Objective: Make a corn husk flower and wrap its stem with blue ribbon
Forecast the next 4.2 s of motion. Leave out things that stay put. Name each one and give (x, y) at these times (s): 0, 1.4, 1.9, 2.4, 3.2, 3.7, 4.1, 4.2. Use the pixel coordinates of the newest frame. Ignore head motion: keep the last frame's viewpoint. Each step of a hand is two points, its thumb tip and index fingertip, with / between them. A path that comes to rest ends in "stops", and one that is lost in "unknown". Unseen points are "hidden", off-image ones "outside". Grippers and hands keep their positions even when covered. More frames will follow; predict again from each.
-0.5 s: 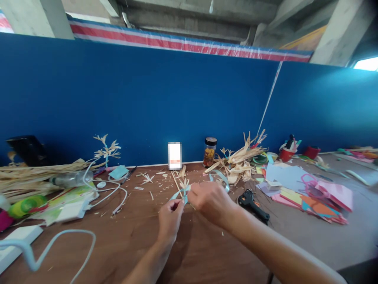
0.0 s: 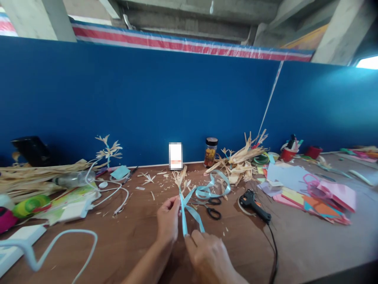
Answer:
corn husk flower: (179, 182) (183, 188) (181, 190) (178, 192) (183, 191) (184, 192) (185, 189) (187, 190)
light blue ribbon: (188, 211) (196, 241) (193, 242) (190, 246) (194, 244) (195, 243) (200, 234) (199, 234)
left hand: (181, 198)/(182, 199) (185, 198)/(187, 196) (184, 197)/(184, 199) (185, 198)/(183, 204) (185, 197)/(186, 198) (188, 201)/(187, 202) (185, 199)/(186, 203) (188, 200)/(188, 205)
right hand: (193, 247)/(190, 245) (190, 200)/(183, 199) (188, 202)/(182, 202) (185, 207)/(183, 212) (183, 205)/(182, 208) (185, 204)/(184, 209) (188, 197)/(185, 196) (188, 197)/(186, 196)

